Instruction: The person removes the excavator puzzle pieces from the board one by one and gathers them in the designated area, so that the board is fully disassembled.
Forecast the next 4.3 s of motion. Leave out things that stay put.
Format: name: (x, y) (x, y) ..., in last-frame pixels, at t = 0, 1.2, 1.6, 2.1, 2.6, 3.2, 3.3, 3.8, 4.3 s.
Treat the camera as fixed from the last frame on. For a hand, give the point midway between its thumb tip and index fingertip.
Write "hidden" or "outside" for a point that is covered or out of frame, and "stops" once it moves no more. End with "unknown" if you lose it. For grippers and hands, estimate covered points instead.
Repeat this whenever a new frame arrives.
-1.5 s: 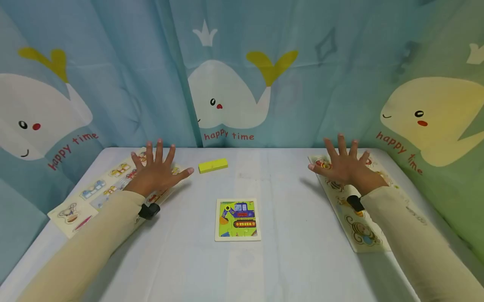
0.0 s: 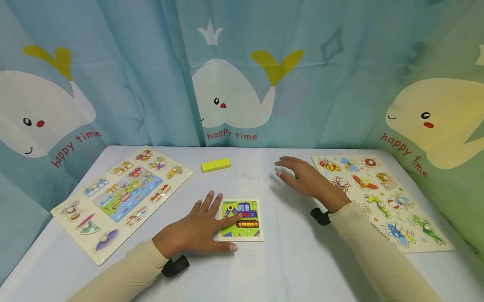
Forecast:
right hand: (286, 168) (239, 203) (237, 203) (236, 202) (236, 202) (237, 202) (237, 201) (235, 204) (234, 209)

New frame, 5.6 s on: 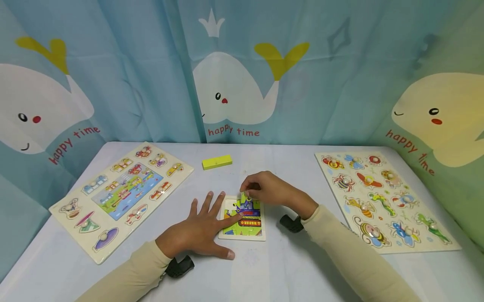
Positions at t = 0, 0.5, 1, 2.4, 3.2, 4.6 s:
green jigsaw piece with excavator arm: (245, 199) (259, 195) (270, 198) (271, 200) (271, 199) hidden
right hand: (254, 194) (269, 190) (279, 193) (280, 195) (279, 194) (251, 199)

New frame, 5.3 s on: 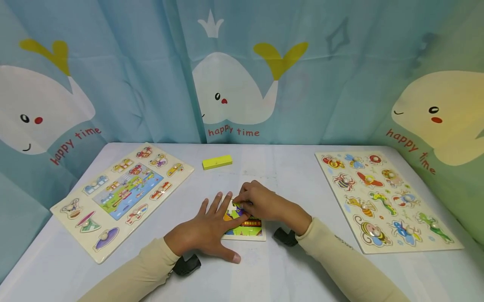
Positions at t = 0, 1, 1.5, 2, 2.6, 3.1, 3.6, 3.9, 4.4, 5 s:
jigsaw piece with blue cab window: (242, 206) (242, 204) (242, 202) (258, 194) (280, 194) (285, 196) stops
right hand: (247, 205) (248, 202) (251, 199) (268, 190) (287, 190) (292, 193) (292, 194) (292, 194) (293, 194) (288, 189)

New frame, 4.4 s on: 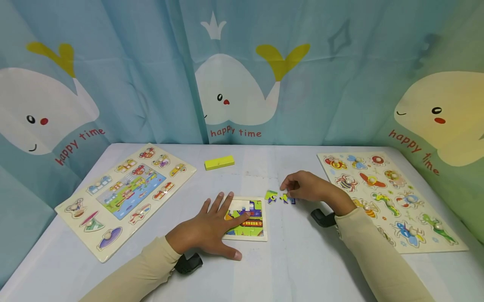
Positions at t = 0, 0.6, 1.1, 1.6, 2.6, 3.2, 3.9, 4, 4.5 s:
right hand: (295, 194) (290, 189) (277, 192) (269, 196) (263, 203) (260, 209) (259, 206) (258, 203) (258, 200)

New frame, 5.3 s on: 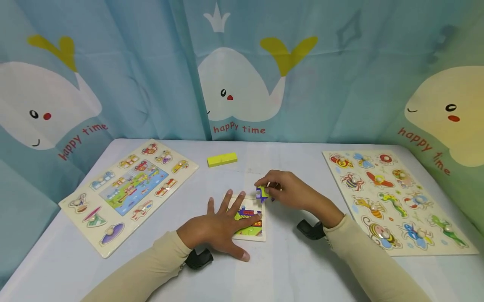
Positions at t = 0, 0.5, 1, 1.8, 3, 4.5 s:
green and purple corner jigsaw piece: (262, 194) (278, 193) (295, 192) (312, 197) stops
right hand: (270, 188) (288, 187) (304, 187) (322, 193) (320, 188) (257, 196)

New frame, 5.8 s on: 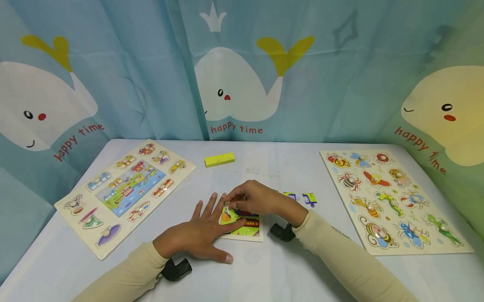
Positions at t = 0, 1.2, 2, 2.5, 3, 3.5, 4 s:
jigsaw piece with orange bucket: (228, 215) (228, 214) (235, 206) (255, 203) (269, 208) (272, 211) (272, 212)
right hand: (237, 206) (236, 211) (242, 200) (263, 198) (276, 202) (278, 208) (279, 209)

